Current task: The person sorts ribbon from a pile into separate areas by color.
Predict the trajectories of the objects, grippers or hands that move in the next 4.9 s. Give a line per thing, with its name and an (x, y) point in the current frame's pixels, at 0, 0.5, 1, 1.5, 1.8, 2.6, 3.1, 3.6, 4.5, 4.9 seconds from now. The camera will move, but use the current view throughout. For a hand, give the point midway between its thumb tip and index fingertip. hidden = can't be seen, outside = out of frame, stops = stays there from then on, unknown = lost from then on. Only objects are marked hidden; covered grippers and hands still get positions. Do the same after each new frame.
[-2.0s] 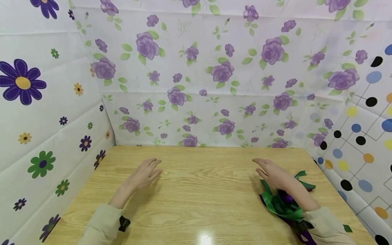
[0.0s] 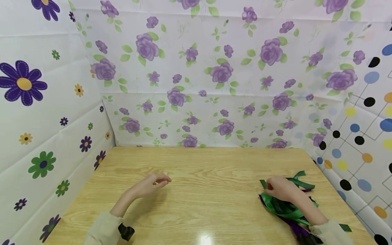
bright green ribbon: (277, 208) (275, 208) (272, 204) (261, 206) (242, 189) (218, 172) (209, 164) (212, 161) (213, 155) (211, 156)
left hand: (168, 179) (172, 185) (181, 187) (196, 187) (206, 176) (214, 171) (195, 169) (181, 162) (158, 158) (154, 157)
right hand: (262, 192) (260, 196) (254, 188) (246, 176) (239, 171) (222, 161) (230, 156) (239, 157) (249, 153) (254, 153)

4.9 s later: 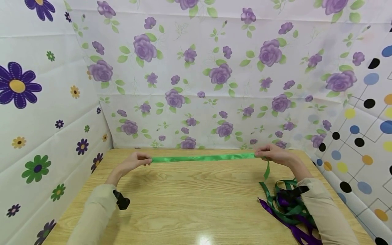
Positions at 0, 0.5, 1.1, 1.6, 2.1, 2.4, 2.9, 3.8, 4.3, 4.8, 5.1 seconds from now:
left hand: (152, 159) (148, 158) (146, 159) (139, 158) (141, 158) (145, 158) (150, 160) (157, 164) (161, 166) (163, 168) (165, 170)
right hand: (253, 155) (257, 155) (262, 157) (268, 156) (266, 157) (262, 156) (257, 157) (254, 166) (255, 168) (252, 169) (253, 173)

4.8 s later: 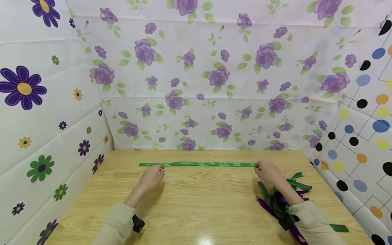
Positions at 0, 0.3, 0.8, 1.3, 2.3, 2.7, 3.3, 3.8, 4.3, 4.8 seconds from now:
dark green ribbon: (273, 208) (273, 208) (273, 208) (273, 206) (272, 199) (260, 195) (252, 194) (239, 179) (213, 171) (206, 172)
left hand: (163, 168) (165, 170) (167, 176) (168, 182) (187, 183) (205, 171) (211, 174) (181, 166) (154, 166) (146, 170)
right hand: (250, 169) (252, 173) (255, 177) (259, 186) (247, 169) (229, 171) (214, 173) (224, 172) (234, 171) (247, 171)

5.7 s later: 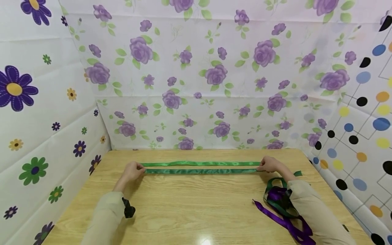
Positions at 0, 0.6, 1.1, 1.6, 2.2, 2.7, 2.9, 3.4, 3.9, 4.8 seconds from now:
left hand: (144, 169) (145, 170) (142, 169) (141, 166) (148, 165) (153, 169) (155, 170) (158, 170) (160, 173) (168, 179)
right hand: (256, 169) (256, 169) (259, 168) (259, 165) (254, 164) (250, 162) (250, 162) (249, 162) (250, 164) (257, 177)

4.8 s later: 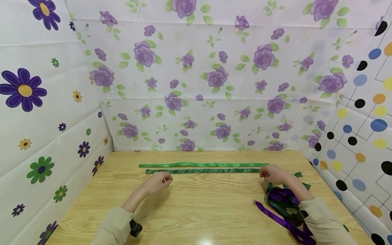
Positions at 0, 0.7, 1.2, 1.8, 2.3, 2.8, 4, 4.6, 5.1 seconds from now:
dark green ribbon: (269, 199) (268, 199) (265, 197) (257, 191) (244, 184) (218, 189) (206, 174) stops
left hand: (170, 179) (180, 185) (189, 186) (205, 180) (220, 162) (208, 169) (158, 178) (151, 177) (148, 173)
right hand: (257, 177) (271, 178) (264, 173) (242, 164) (223, 161) (230, 153) (256, 166) (255, 172) (258, 171)

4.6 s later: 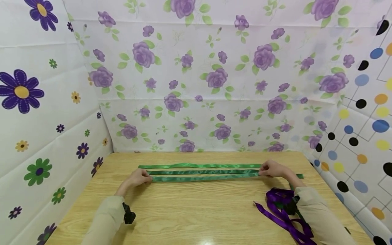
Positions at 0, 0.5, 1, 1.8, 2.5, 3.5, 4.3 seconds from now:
left hand: (150, 179) (147, 174) (146, 173) (141, 170) (148, 165) (159, 167) (173, 171)
right hand: (255, 173) (258, 172) (260, 170) (260, 171) (254, 165) (246, 163) (252, 169)

